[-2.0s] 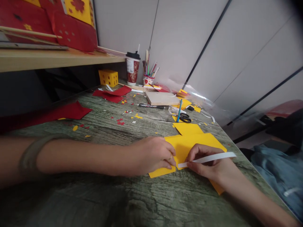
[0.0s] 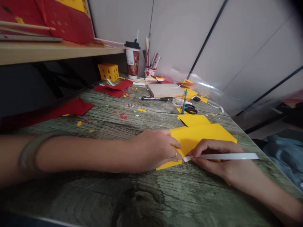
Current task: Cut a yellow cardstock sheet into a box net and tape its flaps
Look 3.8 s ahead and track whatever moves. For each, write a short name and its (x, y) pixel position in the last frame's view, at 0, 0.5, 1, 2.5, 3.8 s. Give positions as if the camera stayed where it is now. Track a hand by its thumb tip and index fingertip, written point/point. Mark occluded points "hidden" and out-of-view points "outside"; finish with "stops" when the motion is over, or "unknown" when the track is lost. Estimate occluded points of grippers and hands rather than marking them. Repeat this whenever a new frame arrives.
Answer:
yellow cardstock box net: (192, 137) (194, 138) (193, 138) (198, 140) (200, 142)
roll of white double-sided tape: (232, 156) (233, 158) (233, 159) (246, 151) (241, 146)
right hand: (192, 158)/(197, 163) (192, 158)/(195, 161) (195, 159)/(197, 162) (206, 151)/(209, 153) (208, 154)/(210, 156)

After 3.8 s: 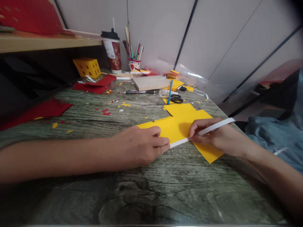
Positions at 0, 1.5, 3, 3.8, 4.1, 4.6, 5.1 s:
yellow cardstock box net: (181, 127) (192, 127) (180, 122) stops
roll of white double-sided tape: (218, 126) (238, 146) (196, 142) (198, 146) stops
left hand: (161, 149)/(168, 148) (191, 139)/(183, 141) (141, 149)/(152, 155) (144, 153)/(153, 156) (144, 153)/(153, 156) (142, 155)/(152, 155) (141, 156)/(158, 158)
right hand: (191, 138)/(193, 140) (200, 140)/(202, 138) (162, 154)/(164, 150) (163, 155)/(165, 153) (164, 156)/(167, 153) (162, 153)/(167, 152) (162, 153)/(168, 152)

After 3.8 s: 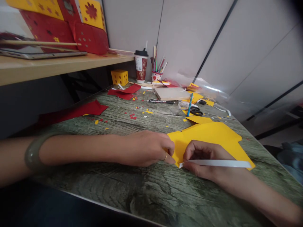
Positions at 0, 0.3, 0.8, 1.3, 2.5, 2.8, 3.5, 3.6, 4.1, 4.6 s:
yellow cardstock box net: (206, 136) (206, 135) (206, 136) (206, 136) (206, 136) (206, 136) (206, 137) (206, 137) (206, 137) (201, 140)
roll of white double-sided tape: (225, 163) (225, 163) (227, 165) (226, 165) (224, 159) (224, 158) (224, 159) (224, 160) (230, 158) (243, 147)
left hand: (168, 159)/(174, 164) (168, 159)/(174, 165) (166, 161)/(173, 164) (165, 162)/(180, 168) (163, 162)/(178, 168) (164, 165)/(177, 169) (163, 164)/(178, 164) (162, 165)/(179, 168) (180, 170)/(174, 163) (179, 169)/(171, 164)
right hand: (185, 165)/(188, 163) (186, 166)/(190, 164) (184, 163)/(190, 163) (184, 163)/(191, 164) (186, 164)/(193, 164) (185, 164)/(193, 164) (186, 164)/(193, 164) (186, 165)/(193, 165) (188, 163)/(192, 166) (201, 157)/(207, 154)

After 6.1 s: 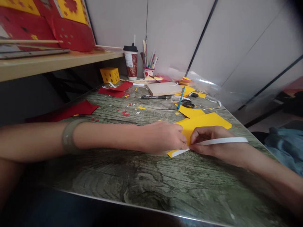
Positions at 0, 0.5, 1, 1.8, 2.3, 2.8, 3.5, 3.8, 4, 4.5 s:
yellow cardstock box net: (194, 124) (200, 122) (200, 122) (200, 124) (196, 126) (198, 129) (199, 130) (203, 133) (210, 138) (290, 165)
roll of white double-sided tape: (225, 141) (225, 139) (225, 139) (228, 147) (233, 161) (285, 146) (276, 144) (275, 144) (264, 142) (297, 139)
left hand: (178, 148)/(180, 152) (188, 148)/(182, 146) (189, 148)/(182, 145) (189, 149)/(186, 145) (191, 148)/(183, 147) (186, 124)/(192, 125) (206, 123)/(206, 107) (216, 111)/(220, 110) (207, 114)/(225, 123) (248, 125)/(230, 126)
right hand: (193, 147)/(193, 146) (195, 146)/(191, 146) (196, 146)/(193, 147) (195, 145)/(194, 147) (199, 150)/(199, 154) (250, 128)/(249, 128) (255, 130)/(251, 131) (258, 128)/(256, 129) (269, 124)/(267, 130) outside

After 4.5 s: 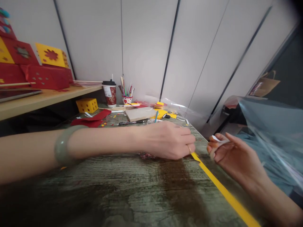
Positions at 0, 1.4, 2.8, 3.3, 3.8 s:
yellow cardstock box net: (208, 173) (140, 176) (148, 182) (145, 182) (141, 180)
roll of white double-sided tape: (223, 148) (225, 146) (202, 137) (195, 143) (185, 151)
left hand: (187, 145)/(183, 146) (175, 142)/(176, 146) (163, 170)/(163, 155) (154, 169)/(162, 162) (160, 169)/(162, 172)
right hand: (224, 133)/(222, 135) (182, 139)/(182, 135) (185, 132)/(182, 127) unknown

